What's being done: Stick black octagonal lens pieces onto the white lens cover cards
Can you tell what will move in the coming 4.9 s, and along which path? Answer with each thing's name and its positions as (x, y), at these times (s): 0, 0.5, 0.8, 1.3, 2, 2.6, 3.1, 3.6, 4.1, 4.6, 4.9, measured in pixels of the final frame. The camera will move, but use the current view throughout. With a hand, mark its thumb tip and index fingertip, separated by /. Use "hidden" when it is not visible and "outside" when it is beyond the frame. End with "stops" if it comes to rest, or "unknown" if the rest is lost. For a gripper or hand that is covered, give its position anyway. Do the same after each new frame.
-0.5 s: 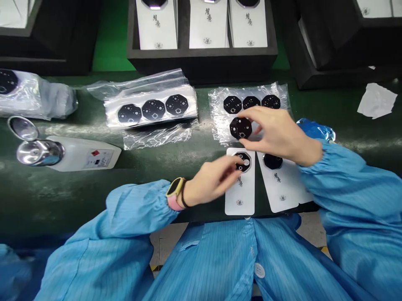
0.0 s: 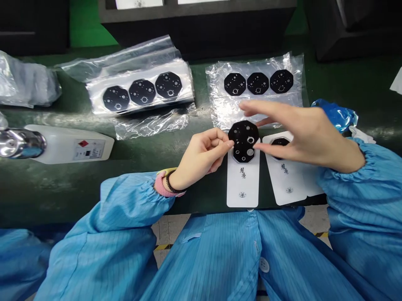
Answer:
black octagonal lens piece: (243, 135) (251, 140) (245, 149) stops
left hand: (240, 145)/(227, 149) (244, 167)/(236, 176) (237, 176)/(242, 172) (237, 175)/(243, 168) (237, 172)/(244, 165) (237, 174)/(243, 167) (237, 173)/(243, 166) (237, 172)/(244, 164) stops
right hand: (253, 142)/(236, 113) (250, 134)/(255, 130) (247, 140)/(248, 142) (246, 142)/(245, 143) (249, 141)/(245, 149) (248, 140)/(245, 144) (248, 140)/(244, 143) (250, 139)/(246, 144) (250, 139)/(246, 146) (250, 139)/(246, 146) (250, 142)/(246, 150)

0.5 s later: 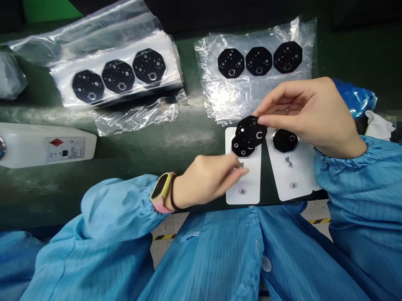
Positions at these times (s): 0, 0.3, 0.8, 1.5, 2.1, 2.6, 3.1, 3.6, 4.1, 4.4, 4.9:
black octagonal lens piece: (251, 131) (244, 143) stops
left hand: (243, 163)/(235, 173) (236, 173)/(241, 168) (235, 171)/(242, 163) (235, 169)/(243, 161) (236, 170)/(243, 162) (236, 169)/(243, 161) (236, 168)/(244, 159) stops
right hand: (250, 123)/(256, 118) (247, 132)/(248, 134) (245, 133)/(244, 135) (249, 132)/(244, 142) (247, 131)/(245, 136) (248, 131)/(244, 135) (250, 130)/(245, 137) (250, 130)/(246, 138) (251, 130)/(246, 138) (250, 133)/(245, 143) (247, 132)/(246, 145)

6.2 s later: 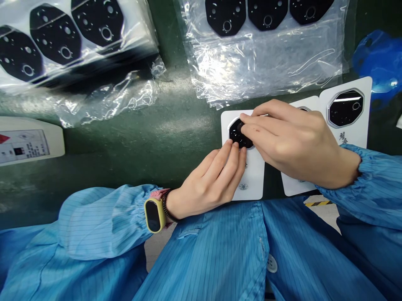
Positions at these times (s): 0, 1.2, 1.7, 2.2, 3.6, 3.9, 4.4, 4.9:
white lens cover card: (244, 156) (246, 158) (256, 166) (269, 183) (282, 182) (289, 177) (295, 176) (267, 162)
black octagonal lens piece: (242, 133) (245, 133) (262, 147) (280, 173) (285, 174) (301, 169) (306, 165) (275, 148)
left hand: (236, 166)/(243, 151) (237, 167)/(246, 151) (244, 170)/(257, 142) (260, 168)/(284, 167) (276, 179)/(302, 181) (278, 162)/(300, 169) (286, 148)/(288, 138) (277, 137)/(281, 138)
right hand: (249, 122)/(251, 136) (284, 107)/(261, 102) (274, 127)/(281, 114) (313, 147)/(317, 160) (294, 161)/(309, 181) unknown

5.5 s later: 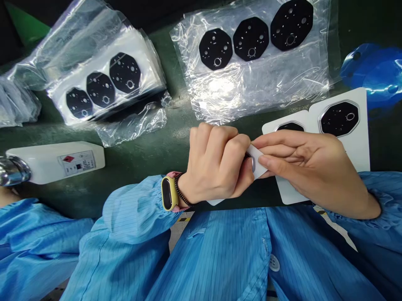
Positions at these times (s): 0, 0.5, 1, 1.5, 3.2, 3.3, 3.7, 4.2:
black octagonal lens piece: (246, 165) (245, 165) (246, 165) hidden (237, 165) (237, 163) (257, 150) hidden
left hand: (250, 157)/(247, 147) (258, 165)/(246, 153) (260, 166)/(247, 158) (255, 165)/(247, 162) (258, 161)/(239, 156) unknown
right hand: (252, 157)/(245, 152) (253, 161)/(245, 154) (252, 162)/(245, 160) (251, 166)/(243, 163) (252, 165)/(247, 164) (251, 162)/(247, 162) (282, 134)/(276, 122) unknown

